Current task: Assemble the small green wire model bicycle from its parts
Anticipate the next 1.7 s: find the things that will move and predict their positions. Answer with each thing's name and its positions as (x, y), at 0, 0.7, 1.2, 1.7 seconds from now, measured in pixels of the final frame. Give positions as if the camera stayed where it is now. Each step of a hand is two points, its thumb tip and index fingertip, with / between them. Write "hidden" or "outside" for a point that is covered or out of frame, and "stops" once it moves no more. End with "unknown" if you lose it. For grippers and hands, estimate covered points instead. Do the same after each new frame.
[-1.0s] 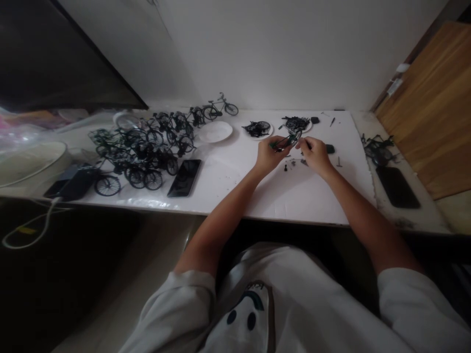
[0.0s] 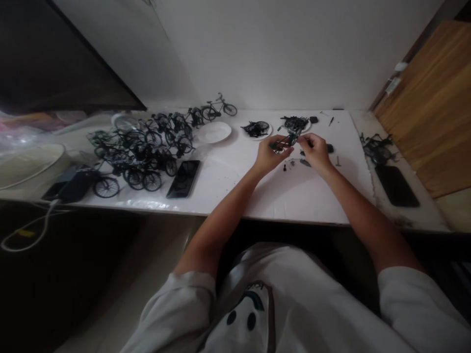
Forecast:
green wire model bicycle frame with wheel: (286, 143) (300, 144) (294, 151) (292, 154)
left hand: (294, 150)/(289, 143) (294, 154)/(297, 130) (293, 142)/(292, 145) (296, 147)/(294, 151)
right hand: (296, 135)/(299, 142) (307, 129)/(306, 136) (296, 136)/(295, 140) (291, 141)/(296, 145)

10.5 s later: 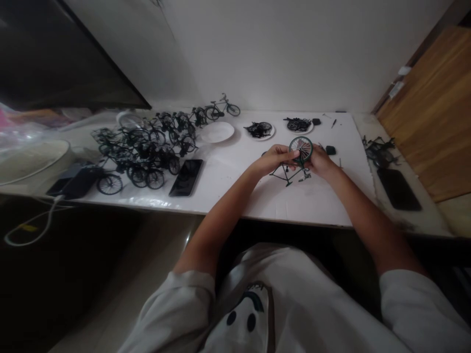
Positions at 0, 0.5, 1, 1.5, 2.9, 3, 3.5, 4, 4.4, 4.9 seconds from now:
green wire model bicycle frame with wheel: (295, 162) (294, 162) (293, 161) (293, 161) (281, 139) (280, 140) (281, 139) (277, 134) (283, 138) (284, 139)
left hand: (301, 152)/(297, 161) (301, 154)/(298, 162) (299, 153)/(298, 160) (299, 151)/(298, 159) (279, 128)/(273, 132) (276, 128)/(271, 131) (279, 131)/(270, 132) (273, 129)/(267, 131) (282, 133)/(276, 133) (284, 134)/(278, 135)
right hand: (296, 143)/(299, 154) (295, 148)/(301, 155) (298, 147)/(302, 155) (295, 143)/(303, 155) (291, 173)/(293, 171) (290, 173)/(293, 172) (290, 169)/(293, 169) (291, 157)/(292, 159) (293, 148)/(295, 150) (292, 149)/(295, 151)

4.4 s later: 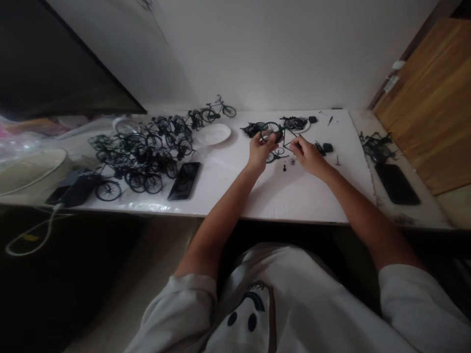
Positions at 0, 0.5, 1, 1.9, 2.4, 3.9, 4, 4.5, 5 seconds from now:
green wire model bicycle frame with wheel: (280, 137) (280, 138) (280, 139) (281, 139) (283, 139) (290, 145) (290, 145) (289, 142) (290, 140)
left hand: (278, 132)/(272, 133) (280, 133)/(274, 134) (280, 133)/(274, 134) (281, 134)/(275, 134) (287, 143)/(278, 131) (290, 141)/(286, 144) (289, 141)/(286, 143) (285, 139)/(284, 139) (292, 144)/(287, 139)

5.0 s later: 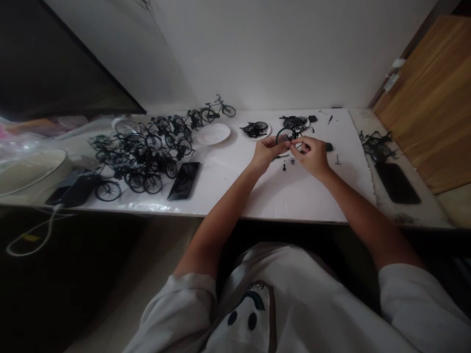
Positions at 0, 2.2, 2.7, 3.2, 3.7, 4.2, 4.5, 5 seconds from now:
green wire model bicycle frame with wheel: (289, 139) (273, 122) (271, 107) (275, 121) (280, 128) (284, 130) (293, 132) (299, 135)
left hand: (291, 143)/(287, 139) (278, 128)/(270, 127) (274, 108)/(265, 108) (276, 124)/(272, 121) (282, 130)/(280, 126) (286, 132)/(284, 127) (296, 136)/(291, 133) (299, 142)/(297, 137)
right hand: (290, 145)/(291, 145) (310, 142)/(299, 138) (286, 159)/(283, 159) (284, 162)/(282, 164) (289, 162)/(287, 165) (297, 147)/(292, 148) (308, 135)/(306, 138) (305, 138)/(300, 138)

